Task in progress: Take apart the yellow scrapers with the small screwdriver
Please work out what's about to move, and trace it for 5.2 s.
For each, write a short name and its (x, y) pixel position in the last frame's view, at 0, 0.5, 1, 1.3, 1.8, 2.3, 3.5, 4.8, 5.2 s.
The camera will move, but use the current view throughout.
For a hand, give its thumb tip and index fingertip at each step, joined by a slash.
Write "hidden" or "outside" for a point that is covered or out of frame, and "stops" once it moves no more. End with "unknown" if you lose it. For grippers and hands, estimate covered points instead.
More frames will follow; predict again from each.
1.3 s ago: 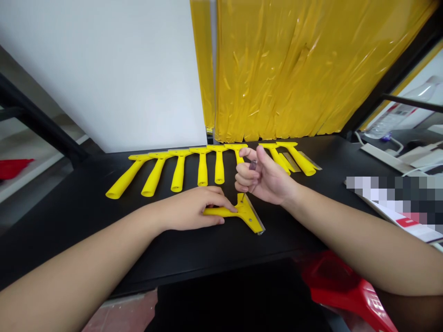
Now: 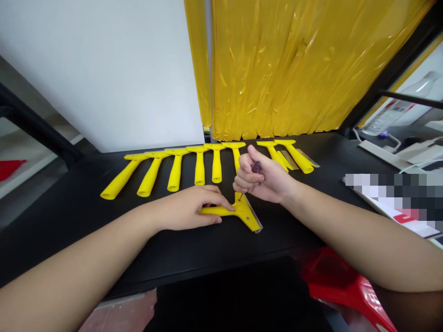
small red-handled screwdriver: (252, 175) (260, 201) (262, 198) (257, 199) (249, 200) (259, 208) (252, 202) (251, 196) (250, 190)
metal scraper blade: (254, 213) (257, 220) (257, 221) (258, 224) (254, 216) hidden (256, 220) stops
right hand: (245, 142)/(250, 171) (268, 176)/(276, 186) (259, 179)/(267, 188) (266, 200)/(264, 198) (246, 187)/(254, 189) (255, 198)/(253, 224) (258, 176)/(263, 197) (255, 176)/(255, 194) (251, 172)/(250, 189)

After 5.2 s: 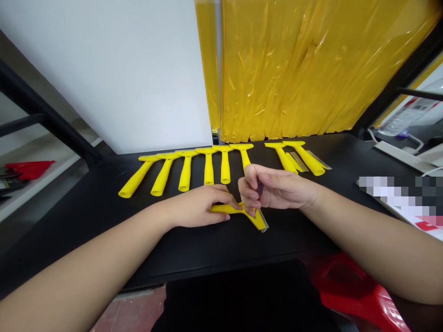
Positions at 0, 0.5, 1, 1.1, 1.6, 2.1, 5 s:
yellow scraper handle: (237, 209) (238, 210) (240, 206) (240, 206) (240, 209) (237, 210) (226, 212)
small red-handled screwdriver: (260, 191) (260, 197) (260, 199) (266, 193) (261, 196) (281, 201) (281, 191)
right hand: (260, 173)/(260, 190) (262, 180)/(265, 195) (262, 179)/(266, 199) (264, 174)/(264, 202) (256, 173)/(258, 205) (269, 172)/(278, 201) unknown

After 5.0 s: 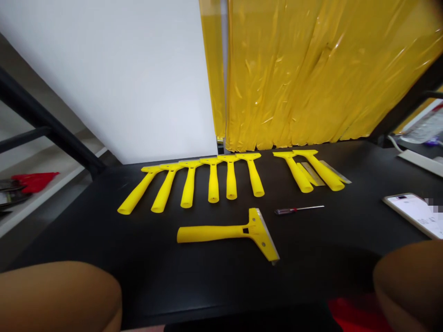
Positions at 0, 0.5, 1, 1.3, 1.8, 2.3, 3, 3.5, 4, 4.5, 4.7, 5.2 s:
yellow scraper handle: (232, 231) (232, 231) (232, 231) (237, 227) (241, 219) (242, 214) (247, 226) (247, 226) (248, 221) stops
small red-handled screwdriver: (295, 209) (295, 209) (295, 209) (295, 209) (276, 199) (269, 197) (259, 206) (257, 203) (259, 197) (257, 201) (260, 202) (263, 207)
metal scraper blade: (269, 235) (269, 235) (269, 235) (265, 231) (287, 264) stops

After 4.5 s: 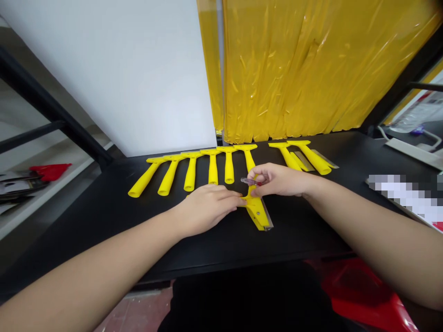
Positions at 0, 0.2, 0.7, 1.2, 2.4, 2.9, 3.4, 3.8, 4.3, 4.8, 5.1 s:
yellow scraper handle: (244, 201) (244, 200) (244, 201) (240, 198) (236, 206) (235, 200) (224, 191) (214, 194) (219, 191) (214, 185) (217, 196)
small red-handled screwdriver: (251, 182) (253, 182) (256, 187) (260, 186) (253, 177) (258, 180) (266, 166) (282, 190) (293, 191) (276, 190) (243, 211)
metal scraper blade: (268, 216) (268, 216) (268, 216) (268, 216) (268, 216) (268, 216) (268, 216) (268, 216) (268, 216) (268, 216) (262, 207)
left hand: (237, 208)/(245, 205) (237, 207)/(245, 203) (238, 208)/(247, 204) (234, 202)/(247, 197) (236, 215)/(245, 201) (236, 209)/(242, 196) (231, 196)/(231, 187) (225, 188)/(228, 180) (226, 191)/(230, 180) (231, 194)/(227, 186) (239, 206)/(238, 196)
right hand: (250, 199)/(251, 189) (250, 196)/(250, 194) (254, 195)/(252, 197) (262, 197)/(254, 198) (248, 196)/(247, 182) (252, 203)/(241, 179) (265, 176)/(262, 169) (284, 191)/(278, 191) (255, 228)/(247, 202) (283, 192)/(279, 193) (250, 209)/(244, 209)

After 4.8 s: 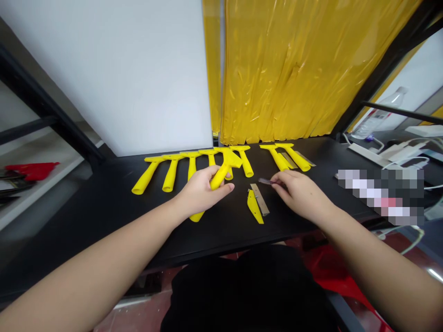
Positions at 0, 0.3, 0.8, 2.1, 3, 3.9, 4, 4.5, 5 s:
yellow scraper handle: (217, 180) (221, 189) (205, 171) (212, 174) stops
small red-handled screwdriver: (270, 183) (249, 195) (231, 165) (238, 175) stops
metal scraper blade: (260, 200) (258, 195) (254, 186) hidden hidden hidden hidden hidden hidden
left hand: (234, 186)/(228, 180) (242, 194)/(239, 188) (225, 167)/(217, 167) (228, 175)/(224, 173) (228, 178)/(225, 175) stops
right hand: (274, 185)/(271, 186) (251, 197)/(245, 198) (247, 228)/(235, 205) (257, 196)/(249, 196) (264, 192)/(253, 185) (258, 166)/(250, 164) (259, 163)/(252, 162) (256, 164)/(254, 165) (259, 162)/(252, 160)

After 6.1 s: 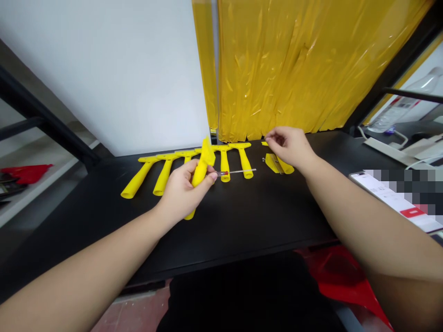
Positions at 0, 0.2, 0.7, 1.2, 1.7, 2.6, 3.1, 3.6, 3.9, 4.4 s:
yellow scraper handle: (199, 174) (194, 171) (190, 170) (212, 164) (259, 151) (258, 158) (261, 159) stops
small red-handled screwdriver: (229, 172) (220, 165) (219, 162) (199, 168) (202, 153) (210, 155) (210, 158) (212, 158) stops
left hand: (218, 175)/(211, 175) (213, 170)/(205, 169) (214, 164)/(203, 164) (194, 156)/(201, 160) (196, 158)/(198, 157) (202, 164)/(205, 162) (204, 165)/(206, 163) stops
right hand: (268, 141)/(265, 143) (251, 159)/(247, 162) (205, 218)/(199, 206) (214, 201)/(227, 178) (260, 161)/(265, 154) (258, 165)/(261, 160) (260, 164)/(265, 160) (275, 154)/(279, 151) (276, 159)/(282, 151) (278, 158)/(282, 151)

